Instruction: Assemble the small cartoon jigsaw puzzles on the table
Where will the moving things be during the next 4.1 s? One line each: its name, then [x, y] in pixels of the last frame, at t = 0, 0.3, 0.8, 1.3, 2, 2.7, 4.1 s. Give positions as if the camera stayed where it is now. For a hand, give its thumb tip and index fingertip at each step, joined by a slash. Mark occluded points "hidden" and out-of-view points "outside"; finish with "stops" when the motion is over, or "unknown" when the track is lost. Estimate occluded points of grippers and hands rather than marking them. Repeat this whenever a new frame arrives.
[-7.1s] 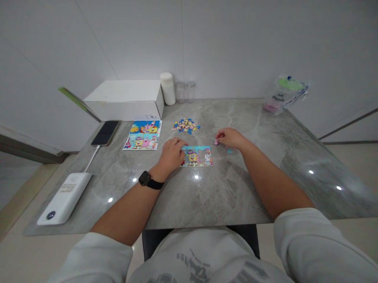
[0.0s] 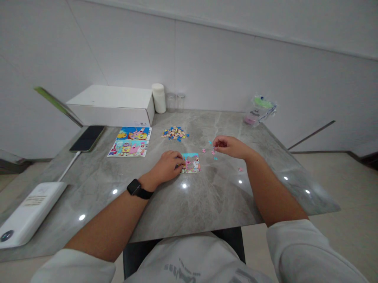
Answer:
pale pink jigsaw piece: [214, 149] [194, 145] [188, 157] [188, 160] [188, 162] stops
left hand: [183, 166]/[186, 167] [183, 167]/[187, 166] [184, 168]/[187, 167] [185, 169]/[189, 166] [186, 170]/[191, 167] [187, 170]/[191, 166] [179, 159]/[183, 154]
right hand: [214, 150]/[215, 149] [195, 145]/[194, 145] [191, 157]/[188, 157] [190, 158]/[187, 157] [191, 153]/[190, 153] [204, 137]/[204, 137] [209, 152]/[206, 147]

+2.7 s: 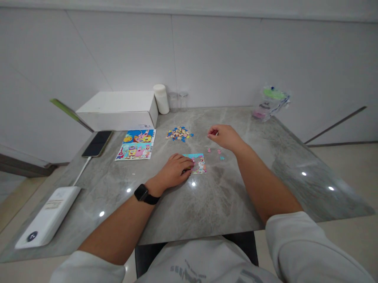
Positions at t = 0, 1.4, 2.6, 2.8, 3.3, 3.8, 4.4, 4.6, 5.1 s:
pink jigsaw piece: [209, 150] [210, 150] [211, 152] [211, 153] [209, 153] [209, 154] [196, 159] stops
left hand: [192, 171]/[196, 168] [183, 161]/[188, 155] [184, 162]/[188, 156] [184, 162]/[188, 156] [184, 162]/[188, 156] [184, 163]/[189, 157] [189, 168]/[193, 167] [190, 170]/[195, 167] [191, 172]/[196, 166]
right hand: [209, 136]/[208, 137] [215, 151]/[211, 147] [213, 153]/[210, 151] [213, 154]/[210, 152] [210, 155]/[208, 152] [211, 157]/[208, 154] [199, 160]/[197, 160] stops

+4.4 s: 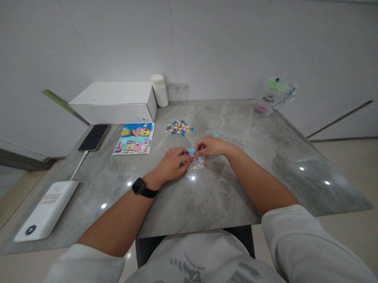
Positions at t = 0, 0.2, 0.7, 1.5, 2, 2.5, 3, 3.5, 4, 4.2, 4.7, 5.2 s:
left hand: [189, 163]/[193, 162] [190, 165]/[195, 162] [190, 167]/[196, 161] [194, 171]/[198, 161] [194, 171]/[198, 162] [187, 158]/[187, 157] [179, 151]/[183, 149] [173, 161]/[173, 156] [174, 165]/[175, 156] [174, 165]/[176, 156] [169, 156]/[172, 151] [167, 154]/[169, 151]
right hand: [199, 155]/[197, 155] [197, 157]/[195, 157] [197, 157]/[196, 156] [197, 155]/[195, 155] [198, 155]/[196, 155] [204, 144]/[203, 145] [216, 137]/[215, 137] [206, 162]/[203, 157] [203, 164]/[200, 157] [203, 164]/[199, 158] [220, 143]/[216, 142] [241, 138]/[238, 137]

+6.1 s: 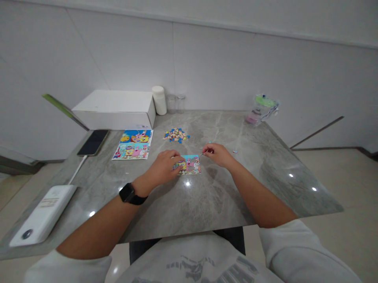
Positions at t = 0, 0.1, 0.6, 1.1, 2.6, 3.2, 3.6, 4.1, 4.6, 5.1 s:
turquoise jigsaw piece: [204, 154] [199, 154] [193, 159] [192, 160] [193, 160] [193, 161] [193, 161] [193, 161] [193, 161] hidden
bright pink jigsaw piece: [241, 170] [241, 170] [241, 170] [241, 170] [241, 170] [241, 170] [241, 170] [239, 166] [197, 153] [191, 161]
left hand: [182, 166]/[185, 162] [186, 165]/[188, 162] [189, 171]/[191, 166] [190, 172]/[192, 166] [192, 176]/[195, 167] [186, 168]/[189, 161] [170, 161]/[171, 153] [164, 159]/[166, 153] [175, 156]/[177, 151] [184, 165]/[183, 158]
right hand: [205, 154]/[202, 154] [199, 154]/[197, 154] [194, 159]/[192, 159] [193, 160]/[192, 160] [200, 154]/[195, 152] [233, 136]/[230, 132] [244, 166]/[242, 165] [237, 167]/[239, 167] [197, 154]/[198, 153] [192, 162]/[192, 160]

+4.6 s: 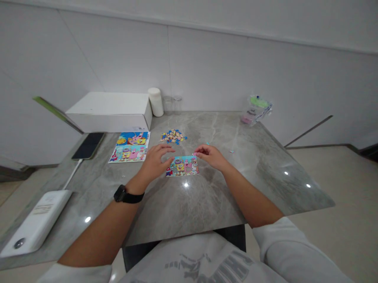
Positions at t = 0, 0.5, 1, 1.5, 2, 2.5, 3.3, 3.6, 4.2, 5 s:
bright pink jigsaw piece: [194, 154] [189, 162] [187, 163] [187, 164] [188, 163] [187, 164] [189, 165] stops
left hand: [173, 157]/[175, 153] [182, 166]/[181, 160] [183, 167]/[183, 162] [183, 167]/[184, 163] [185, 168]/[187, 163] [185, 168]/[186, 166] [185, 170]/[185, 164] [187, 176]/[188, 172] stops
right hand: [194, 155]/[195, 154] [189, 163]/[189, 161] [188, 163]/[187, 161] [186, 165]/[187, 159] [187, 165]/[187, 159] [186, 165]/[186, 159] [193, 167]/[190, 164] [193, 170]/[192, 170] [193, 170]/[190, 171] [199, 168]/[191, 171]

